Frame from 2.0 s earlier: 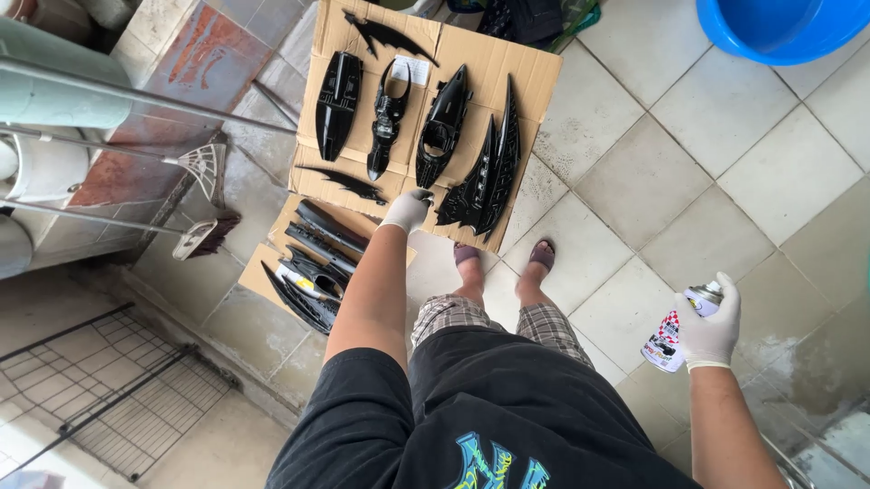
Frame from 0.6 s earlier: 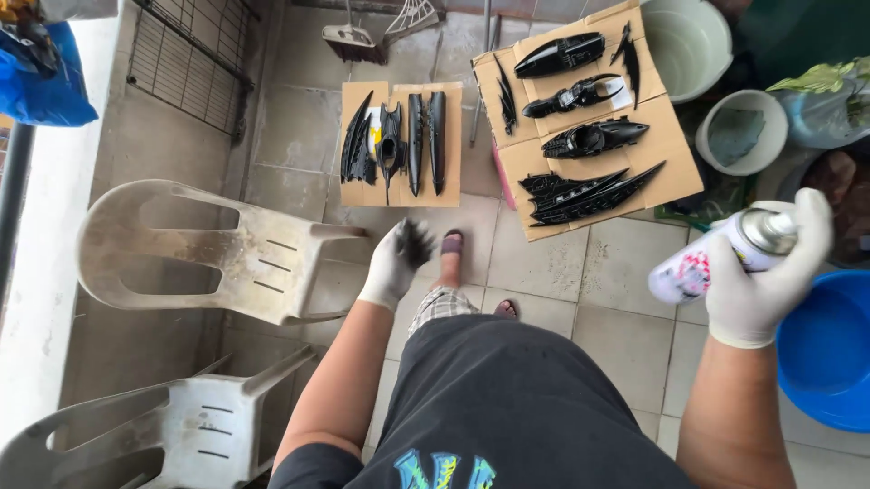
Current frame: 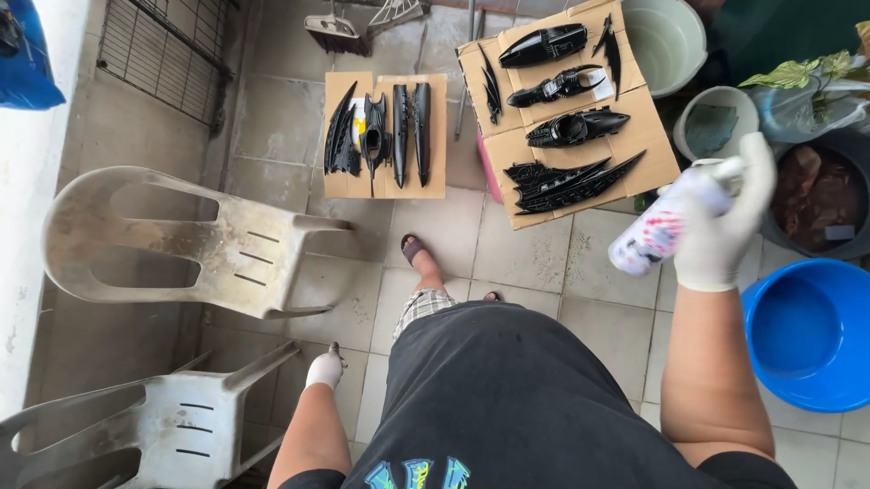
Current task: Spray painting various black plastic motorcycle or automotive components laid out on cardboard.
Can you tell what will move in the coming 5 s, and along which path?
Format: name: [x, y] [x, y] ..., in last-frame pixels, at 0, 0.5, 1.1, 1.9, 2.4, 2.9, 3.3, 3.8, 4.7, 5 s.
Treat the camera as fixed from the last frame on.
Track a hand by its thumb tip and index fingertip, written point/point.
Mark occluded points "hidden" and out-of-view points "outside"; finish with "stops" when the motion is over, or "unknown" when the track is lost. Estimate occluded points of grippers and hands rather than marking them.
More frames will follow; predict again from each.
white spray paint can: [666, 221] [675, 205] [658, 218] [669, 241] [641, 208] [569, 164] [448, 153] [387, 142] [417, 180] [423, 178]
left hand: [332, 342]/[348, 367] [361, 275]/[365, 290] [367, 303]/[365, 316] [366, 307]/[363, 318] [383, 291]/[380, 307] [378, 317]/[376, 330] [342, 253]/[346, 254] [354, 192]/[356, 198] [368, 198]/[368, 204] [376, 210]/[376, 205]
right hand: [689, 189]/[749, 141] [723, 140]/[746, 109] [669, 179]/[716, 131] [670, 199]/[695, 155] [673, 174]/[699, 134] [591, 118]/[575, 81] [448, 109]/[454, 91] [388, 123]/[397, 105] [417, 172]/[431, 146] [426, 172]/[434, 142]

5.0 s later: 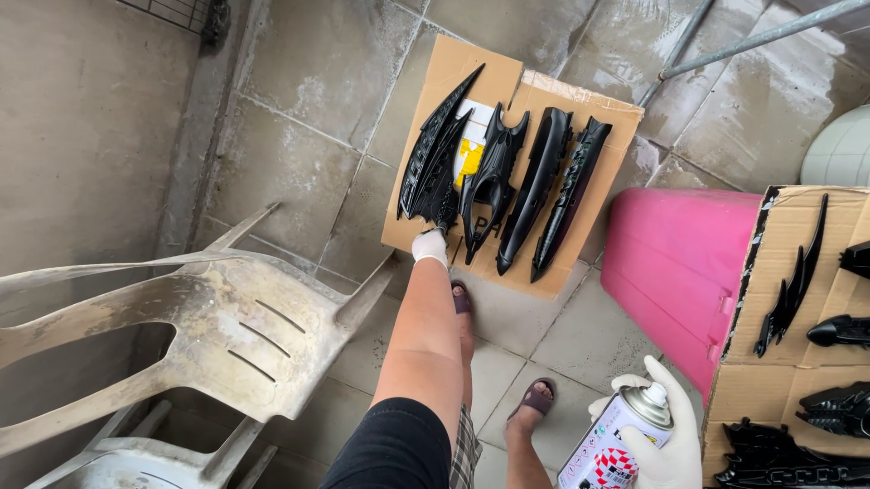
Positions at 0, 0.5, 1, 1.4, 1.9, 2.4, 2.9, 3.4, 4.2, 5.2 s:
white spray paint can: [616, 446] [616, 439] [614, 431] [615, 424] [609, 427] outside outside outside outside outside
large black wing-shaped plastic part: [434, 158] [434, 158] [434, 158] [439, 155] [418, 166] [386, 245] outside outside outside outside
left hand: [441, 251]/[441, 236] [445, 246]/[446, 239] [405, 220]/[402, 216] [400, 217]/[403, 220] [377, 224]/[374, 214] [288, 274]/[295, 263] unknown
right hand: [624, 434]/[648, 359] [627, 427]/[648, 355] [627, 419]/[649, 346] [626, 409]/[645, 340] [619, 408]/[634, 343] outside/[654, 393] outside outside outside outside

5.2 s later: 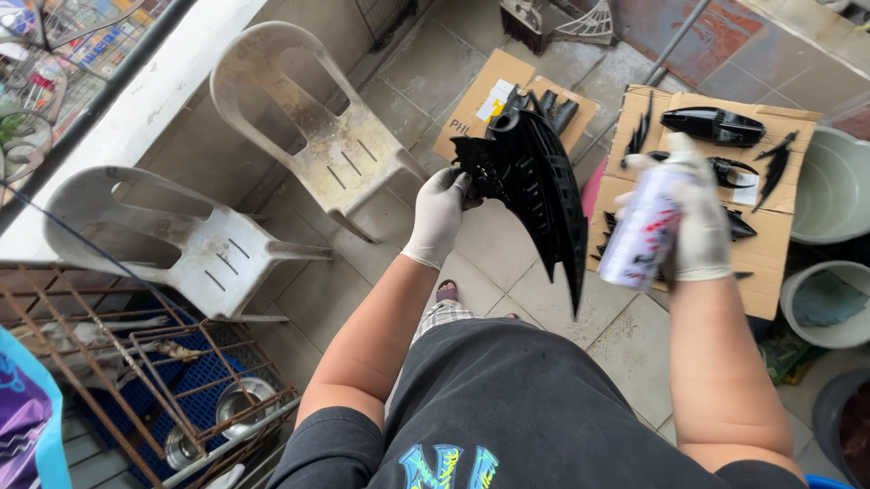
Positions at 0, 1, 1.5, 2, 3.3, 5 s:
white spray paint can: [643, 225] [731, 240] [677, 253] [639, 220] [549, 30] outside
large black wing-shaped plastic part: [533, 182] [461, 139] [450, 73] outside [506, 63] outside
left hand: [465, 175]/[473, 172] [397, 175]/[400, 166] [354, 79]/[364, 74] outside [509, 90]/[515, 89] outside
right hand: [658, 192]/[660, 144] [783, 212]/[776, 198] [728, 216]/[757, 201] [649, 188]/[697, 177] outside outside

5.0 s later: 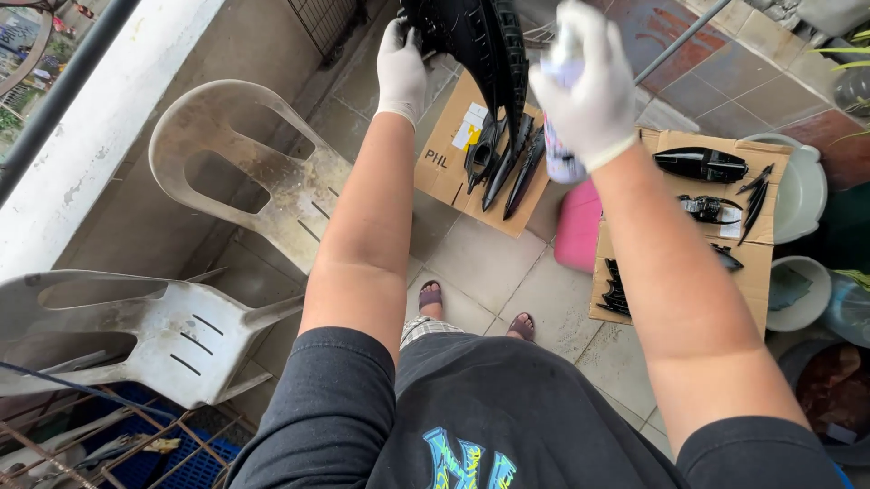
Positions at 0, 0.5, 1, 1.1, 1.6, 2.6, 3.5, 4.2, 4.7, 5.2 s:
white spray paint can: [563, 115] [582, 184] [592, 84] [582, 145] [615, 112] [618, 144] [614, 34] [571, 175] [554, 231] [554, 236]
large black wing-shaped plastic part: [476, 34] [488, 28] [490, 41] [488, 33] [485, 27] [498, 30] [498, 43] stops
left hand: [414, 34]/[421, 20] [419, 21]/[424, 10] [416, 27]/[423, 17] [410, 19]/[414, 11] [396, 20]/[399, 8] [409, 21]/[414, 10] [433, 46]/[441, 36] [445, 28]/[454, 30] [438, 10]/[446, 5] [446, 15]/[456, 3]
right hand: [547, 70]/[562, 15] [566, 148]/[578, 110] [583, 11]/outside [565, 107]/[577, 62] [605, 60]/[625, 26] [607, 104]/[623, 62] [568, 8]/outside unknown

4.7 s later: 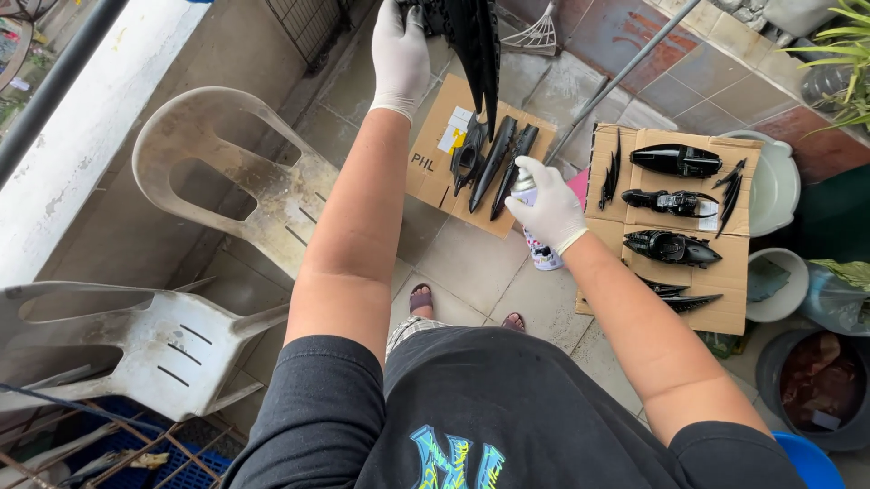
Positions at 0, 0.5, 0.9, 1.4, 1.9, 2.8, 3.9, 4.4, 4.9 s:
white spray paint can: [536, 224] [536, 229] [536, 233] [555, 108] [552, 250] [534, 202] [544, 73] [533, 228] [569, 88]
large black wing-shaped plastic part: [472, 33] [476, 37] [475, 37] [478, 42] [473, 43] [463, 48] [479, 46] [481, 44] [495, 53]
left hand: [413, 10]/[421, 5] [421, 14]/[431, 2] [412, 5]/[424, 4] [420, 12]/[429, 10] [404, 15]/[411, 23] [410, 21]/[416, 35] [442, 52]/[449, 56] [443, 46]/[448, 53] [450, 57]/[458, 52]

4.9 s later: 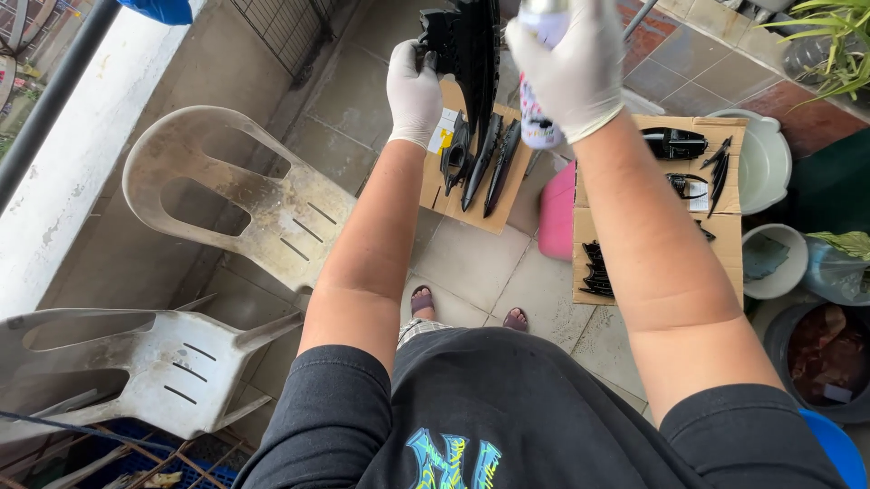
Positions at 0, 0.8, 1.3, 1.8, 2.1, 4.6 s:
white spray paint can: [541, 79] [550, 91] [556, 98] [528, 154] [531, 74] [493, 120]
large black wing-shaped plastic part: [470, 52] [476, 71] [474, 57] [467, 55] [465, 71] [448, 58]
left hand: [426, 58]/[433, 54] [436, 72]/[444, 79] [432, 81]/[446, 66] [421, 64]/[426, 59] [416, 77]/[417, 70] [430, 72]/[436, 67]

